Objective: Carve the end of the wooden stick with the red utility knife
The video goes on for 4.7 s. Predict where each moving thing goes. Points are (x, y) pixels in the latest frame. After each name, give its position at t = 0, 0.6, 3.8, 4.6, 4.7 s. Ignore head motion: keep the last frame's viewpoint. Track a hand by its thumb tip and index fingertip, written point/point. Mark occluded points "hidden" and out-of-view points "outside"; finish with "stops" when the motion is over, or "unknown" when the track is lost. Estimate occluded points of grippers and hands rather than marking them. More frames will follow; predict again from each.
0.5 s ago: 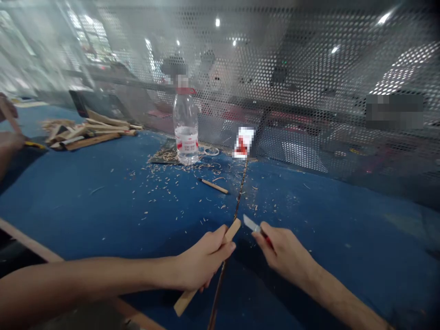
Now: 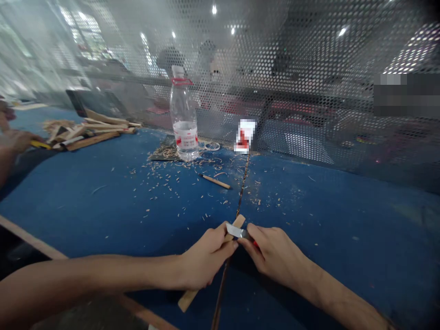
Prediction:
flat wooden stick: (212, 262) (204, 268) (192, 248) (197, 255) (197, 254)
red utility knife: (254, 243) (280, 209) (267, 227) (234, 226) (235, 225)
left hand: (239, 241)/(232, 244) (235, 238)/(225, 243) (228, 235)/(218, 216) (216, 229)/(218, 216) (217, 230)/(218, 217)
right hand: (241, 237)/(247, 246) (266, 207)/(271, 218) (257, 223)/(261, 229) (217, 220)/(225, 232) (219, 220)/(225, 232)

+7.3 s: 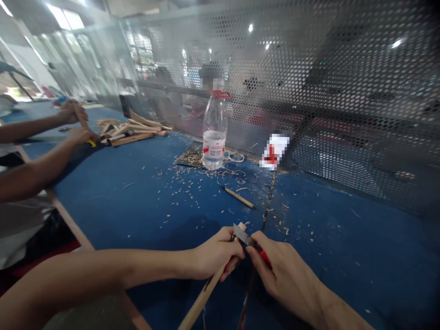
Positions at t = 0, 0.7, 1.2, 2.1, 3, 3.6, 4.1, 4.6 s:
flat wooden stick: (213, 281) (214, 282) (213, 282) (210, 282) (207, 280) (213, 289) (214, 292) (208, 250)
red utility knife: (263, 255) (279, 230) (269, 256) (268, 252) (284, 222) (287, 214) (289, 217) (289, 217)
tan pen with black tip: (239, 197) (239, 197) (239, 197) (239, 197) (239, 197) (239, 197) (234, 196) (266, 200)
left hand: (243, 255)/(242, 246) (246, 260)/(242, 245) (248, 262)/(246, 250) (250, 259)/(244, 253) (244, 247)/(237, 243) (245, 255)/(242, 252) (244, 268)/(250, 264) (239, 241)/(241, 238)
right hand: (249, 246)/(252, 259) (268, 223)/(269, 227) (249, 248)/(252, 259) (251, 246)/(255, 257) (275, 215)/(279, 222) (282, 207)/(280, 207) (243, 202)/(243, 203) (272, 193)/(275, 201)

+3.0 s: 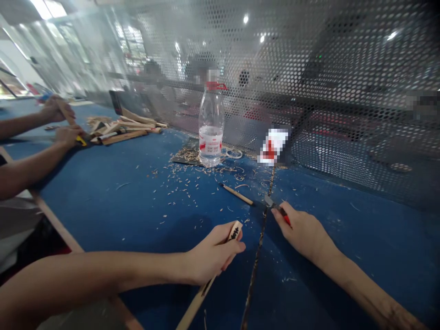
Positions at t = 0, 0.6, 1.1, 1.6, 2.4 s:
flat wooden stick: (208, 282) (214, 291) (216, 293) (208, 250) (223, 279)
red utility knife: (286, 218) (290, 210) (291, 214) stops
tan pen with black tip: (237, 194) (237, 194) (233, 193) (268, 197) (270, 238)
left hand: (246, 246)/(238, 243) (246, 254)/(243, 251) (246, 266)/(252, 262) (240, 240)/(242, 236) (236, 231)/(219, 246)
right hand: (276, 210)/(280, 218) (283, 202)/(280, 202) (243, 198)/(243, 200) (273, 189)/(276, 197) (283, 236)/(272, 230)

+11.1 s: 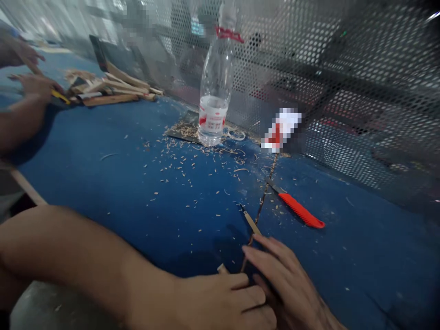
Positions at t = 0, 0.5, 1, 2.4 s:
flat wooden stick: hidden (219, 272) (203, 269) (209, 246)
red utility knife: (296, 206) (296, 206) (284, 198) (270, 231)
right hand: (263, 274)/(239, 251) (252, 213)/(256, 223) (274, 193)/(278, 184) (257, 226)/(261, 233)

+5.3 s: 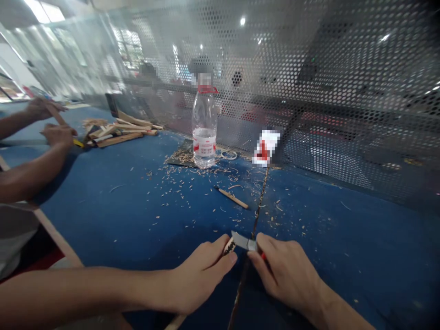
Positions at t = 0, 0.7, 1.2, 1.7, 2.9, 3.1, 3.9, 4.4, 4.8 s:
red utility knife: (263, 255) (278, 219) (255, 257) (254, 257) (277, 219) (267, 242) (256, 250) (276, 223) (249, 258)
left hand: (239, 251)/(231, 264) (245, 255)/(229, 268) (240, 247)/(227, 268) (232, 247)/(232, 266) (240, 247)/(227, 259) (240, 259)/(228, 255) (239, 265)/(225, 266) (231, 260)/(217, 264) (233, 261)/(221, 267)
right hand: (252, 245)/(256, 253) (268, 220)/(275, 228) (242, 253)/(247, 261) (244, 252)/(248, 255) (268, 214)/(270, 219) (251, 230)/(259, 246) (240, 248)/(247, 255) (259, 224)/(267, 238) (236, 251)/(242, 263)

